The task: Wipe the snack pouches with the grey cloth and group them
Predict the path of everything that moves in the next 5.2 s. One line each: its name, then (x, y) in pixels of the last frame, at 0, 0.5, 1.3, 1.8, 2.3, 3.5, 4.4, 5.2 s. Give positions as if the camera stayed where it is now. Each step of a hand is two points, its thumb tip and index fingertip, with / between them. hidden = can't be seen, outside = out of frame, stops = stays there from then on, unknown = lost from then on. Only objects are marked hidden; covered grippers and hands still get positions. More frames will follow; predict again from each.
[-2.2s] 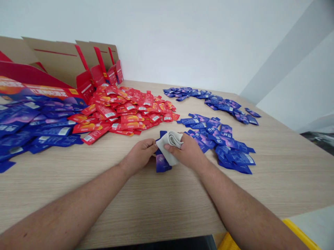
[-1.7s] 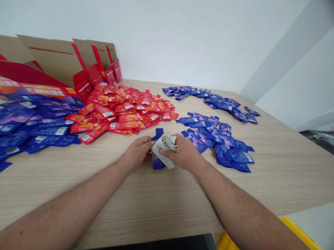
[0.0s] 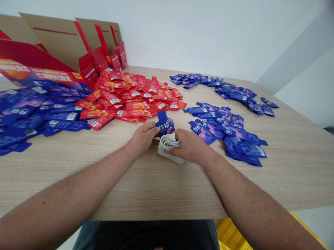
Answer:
folded grey cloth: (170, 147) (183, 125) (187, 122) (176, 132) (172, 134) (183, 125) (176, 131) (174, 134)
blue snack pouch: (165, 127) (172, 150) (167, 140) (155, 139) (159, 143) (166, 133) (164, 150) (162, 148)
left hand: (163, 129)/(158, 132) (171, 145)/(169, 148) (164, 132)/(159, 133) (165, 129)/(164, 131) (166, 132)/(167, 134) (167, 135)/(165, 129) (167, 137)/(162, 137) (166, 135)/(160, 135)
right hand: (167, 149)/(171, 142) (177, 127)/(180, 123) (180, 125)/(184, 120) (170, 132)/(173, 128) (168, 133)/(173, 130) (178, 127)/(181, 119) (174, 130)/(176, 126) (173, 132)/(175, 130)

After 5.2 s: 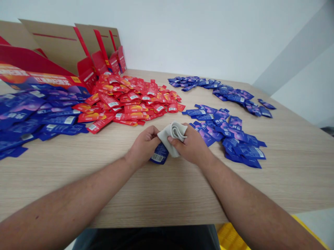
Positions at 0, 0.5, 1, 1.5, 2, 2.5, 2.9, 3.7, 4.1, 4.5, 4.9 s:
folded grey cloth: (172, 137) (173, 137) (177, 132) (178, 132) (178, 131) (177, 132) (187, 123) (164, 145) (163, 145) (162, 153) (181, 125)
blue snack pouch: (160, 151) (159, 150) (159, 149) (160, 148) (161, 148) (160, 148) (163, 144) (164, 129) (163, 128) (161, 131) (164, 146)
left hand: (164, 137)/(159, 138) (164, 136)/(159, 137) (162, 136)/(159, 139) (162, 136)/(158, 139) (162, 137)/(158, 139) (163, 137)/(159, 139) (162, 134)/(158, 136) (160, 132)/(155, 133) (160, 131)/(154, 133) (157, 129)/(152, 130) (164, 137)/(159, 137)
right hand: (172, 135)/(173, 133) (170, 135)/(171, 135) (172, 134)/(173, 134) (173, 133)/(173, 132) (173, 132)/(173, 132) (171, 134)/(172, 134) (184, 121)/(183, 119) (160, 149)/(163, 143) (160, 150)/(165, 145) (161, 152)/(165, 147) (176, 126)/(181, 121)

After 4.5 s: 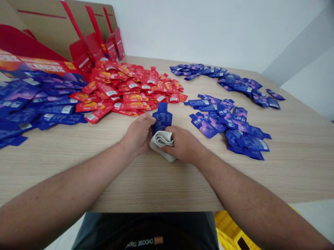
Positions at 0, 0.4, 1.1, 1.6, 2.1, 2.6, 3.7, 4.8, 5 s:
folded grey cloth: (162, 144) (183, 116) (181, 120) (174, 126) (187, 113) (183, 116) (180, 127) (159, 141) (159, 142)
blue snack pouch: (162, 122) (165, 137) (159, 126) (158, 125) (166, 134) (158, 123) hidden hidden hidden
left hand: (157, 120)/(152, 120) (165, 127)/(160, 127) (157, 118)/(156, 121) (157, 114)/(165, 120) (167, 121)/(173, 131) (155, 112)/(166, 118) (52, 79)/(43, 75) (192, 115)/(193, 115) (190, 118)/(193, 112)
right hand: (161, 143)/(165, 138) (177, 116)/(183, 111) (175, 121)/(178, 116) (170, 125)/(172, 121) (181, 113)/(184, 107) (177, 119)/(180, 113) (174, 126)/(178, 126) (157, 143)/(162, 136) (157, 143)/(161, 135)

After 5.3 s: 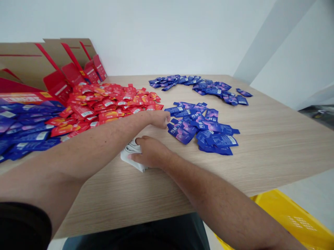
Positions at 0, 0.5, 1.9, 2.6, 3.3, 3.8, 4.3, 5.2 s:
folded grey cloth: (133, 154) (133, 156) (146, 133) (150, 129) (146, 133) (139, 146) (136, 152) (142, 138)
blue snack pouch: (181, 133) (181, 132) (110, 145) (114, 152) (119, 156) (114, 138) (114, 138) (112, 150)
left hand: (166, 129)/(168, 122) (166, 132)/(169, 128) (131, 129)/(129, 132) (134, 139)/(128, 142) (137, 142)/(133, 142) (133, 135)/(127, 136) (132, 133)/(125, 134) (134, 133)/(129, 135)
right hand: (128, 157)/(134, 147) (130, 158)/(135, 147) (138, 130)/(142, 126) (143, 129)/(148, 125) (141, 131)/(146, 125) (133, 148)/(139, 143) (135, 152)/(138, 146) (134, 143)/(140, 136)

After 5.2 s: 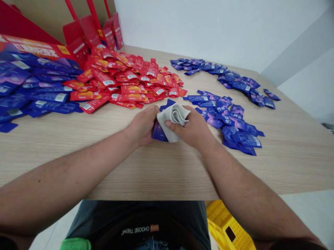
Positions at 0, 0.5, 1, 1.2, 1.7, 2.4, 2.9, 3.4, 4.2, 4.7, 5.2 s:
folded grey cloth: (173, 120) (164, 132) (192, 104) (177, 113) (180, 111) (183, 110) (176, 114) (167, 127) (165, 133) (194, 105) (186, 113)
blue snack pouch: (161, 125) (166, 112) (165, 115) (158, 121) (164, 119) (165, 131) (166, 126) (165, 112) (161, 109) (168, 120) (58, 72)
left hand: (165, 113)/(160, 114) (165, 112)/(159, 112) (163, 108)/(162, 107) (168, 111)/(172, 113) (163, 106)/(163, 111) (168, 120)/(162, 124) (171, 113)/(168, 118) (162, 115)/(156, 114) (156, 108)/(150, 109) (164, 112)/(156, 112) (50, 69)/(34, 71)
right hand: (165, 123)/(169, 118) (159, 135)/(163, 129) (188, 100)/(186, 97) (172, 113)/(172, 108) (173, 110)/(177, 107) (177, 108)/(179, 104) (171, 114)/(177, 108) (164, 130)/(168, 124) (164, 135)/(168, 130) (188, 103)/(193, 97) (180, 111)/(185, 106)

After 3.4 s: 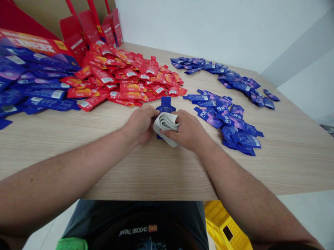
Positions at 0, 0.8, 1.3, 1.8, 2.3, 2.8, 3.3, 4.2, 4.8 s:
folded grey cloth: (166, 126) (164, 132) (194, 104) (186, 112) (183, 116) (179, 117) (165, 125) (160, 133) (160, 129)
blue snack pouch: (165, 111) (161, 107) (167, 119) (54, 67) hidden hidden hidden hidden hidden
blue snack pouch: (209, 118) (209, 118) (209, 118) (209, 118) (209, 118) (209, 118) (209, 118) (209, 115) (174, 97)
left hand: (161, 114)/(156, 113) (156, 106)/(149, 108) (164, 110)/(155, 111) (46, 64)/(28, 65) outside outside/(5, 50) (149, 93)/(152, 91) (197, 118)/(200, 107) (169, 94)/(165, 93)
right hand: (163, 129)/(167, 123) (164, 135)/(167, 129) (188, 102)/(193, 96) (180, 110)/(185, 106) (177, 113)/(181, 114) (174, 115)/(178, 114) (160, 126)/(166, 123) (157, 129)/(159, 120) (157, 135)/(161, 128)

